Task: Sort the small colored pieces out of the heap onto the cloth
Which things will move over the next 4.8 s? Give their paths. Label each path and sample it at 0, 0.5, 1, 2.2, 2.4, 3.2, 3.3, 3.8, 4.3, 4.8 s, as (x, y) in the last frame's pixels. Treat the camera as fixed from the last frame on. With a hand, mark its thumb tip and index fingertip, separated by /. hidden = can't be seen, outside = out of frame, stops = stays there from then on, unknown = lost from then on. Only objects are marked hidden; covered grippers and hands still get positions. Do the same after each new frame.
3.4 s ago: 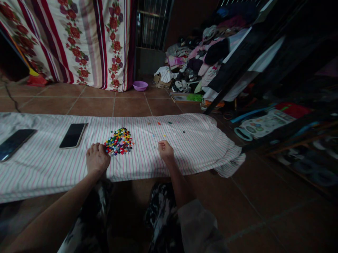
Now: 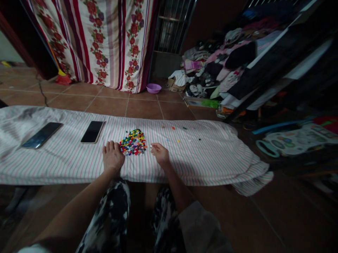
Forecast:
white bead: (151, 146) (153, 146) (173, 142) (188, 142) stops
right hand: (152, 147)/(151, 146) (154, 148)/(153, 146) (174, 143)/(172, 139) (191, 144)/(188, 140) (191, 144)/(188, 140) (149, 146)/(146, 146) (145, 150)/(141, 150) (143, 152)/(139, 151) stops

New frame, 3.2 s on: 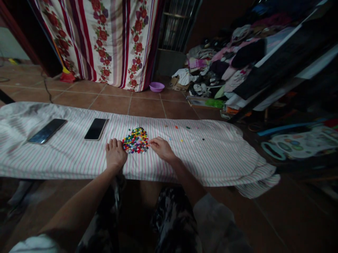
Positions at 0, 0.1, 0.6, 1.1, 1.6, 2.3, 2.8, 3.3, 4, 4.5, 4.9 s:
gray bead: hidden hidden hidden hidden (142, 148) (153, 144) (173, 149) (170, 151) stops
right hand: (152, 145)/(149, 145) (148, 148)/(144, 149) (145, 151)/(142, 149) (146, 149)/(141, 147) (144, 150)/(140, 149) (158, 149)/(153, 145) (175, 153)/(172, 150) (174, 154)/(170, 150) (166, 147)/(163, 144) (143, 148)/(141, 147) (141, 148)/(139, 148)

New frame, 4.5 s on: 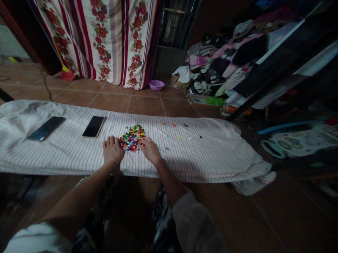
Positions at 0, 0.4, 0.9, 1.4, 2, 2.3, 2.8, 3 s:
tan bead: hidden hidden hidden hidden (140, 138) (143, 134) (165, 124) (165, 125)
right hand: (140, 145)/(138, 144) (138, 145)/(137, 145) (138, 145)/(136, 146) (139, 145)/(137, 146) (142, 140)/(142, 140) (144, 136)/(143, 135) (167, 126)/(166, 125) (167, 125)/(166, 126)

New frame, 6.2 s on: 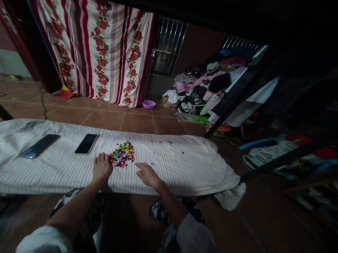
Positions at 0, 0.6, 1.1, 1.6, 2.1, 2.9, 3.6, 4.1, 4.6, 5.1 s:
black bead: hidden hidden hidden hidden hidden hidden hidden hidden (131, 153) (147, 159)
right hand: (138, 173)/(134, 165) (136, 160)/(135, 153) (135, 161)/(134, 153) (134, 159)/(132, 151) (131, 164)/(130, 152) (130, 156)/(126, 152) (130, 156)/(127, 153) (129, 157)/(126, 155) (131, 155)/(130, 152) (148, 161)/(146, 158)

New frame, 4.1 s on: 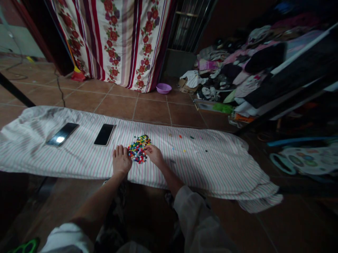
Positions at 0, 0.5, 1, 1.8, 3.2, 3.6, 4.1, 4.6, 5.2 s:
black bead: hidden (149, 149) (167, 156) (207, 151) (169, 147) (175, 149) (177, 152) hidden hidden
black bead: (206, 151) (206, 151) (206, 151) hidden (167, 149) (176, 153) (177, 155) (193, 154) (207, 152)
right hand: (146, 152)/(144, 149) (149, 150)/(148, 148) (167, 159)/(165, 155) (207, 152)/(206, 152) (169, 148)/(171, 148) (177, 150)/(177, 146) (186, 151)/(179, 145) (211, 148)/(210, 144) (210, 154)/(206, 147)

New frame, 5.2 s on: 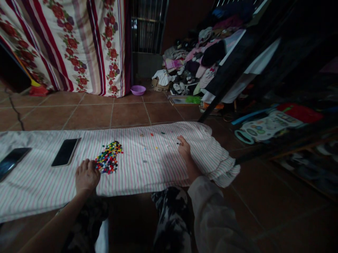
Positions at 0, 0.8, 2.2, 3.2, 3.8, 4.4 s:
black bead: hidden hidden (112, 164) (151, 154) (180, 144) (179, 144)
right hand: (180, 144)/(176, 138) (182, 145)/(178, 142) (118, 165)/(116, 164) (153, 156)/(152, 153) (183, 147)/(179, 144) (179, 145)/(177, 142)

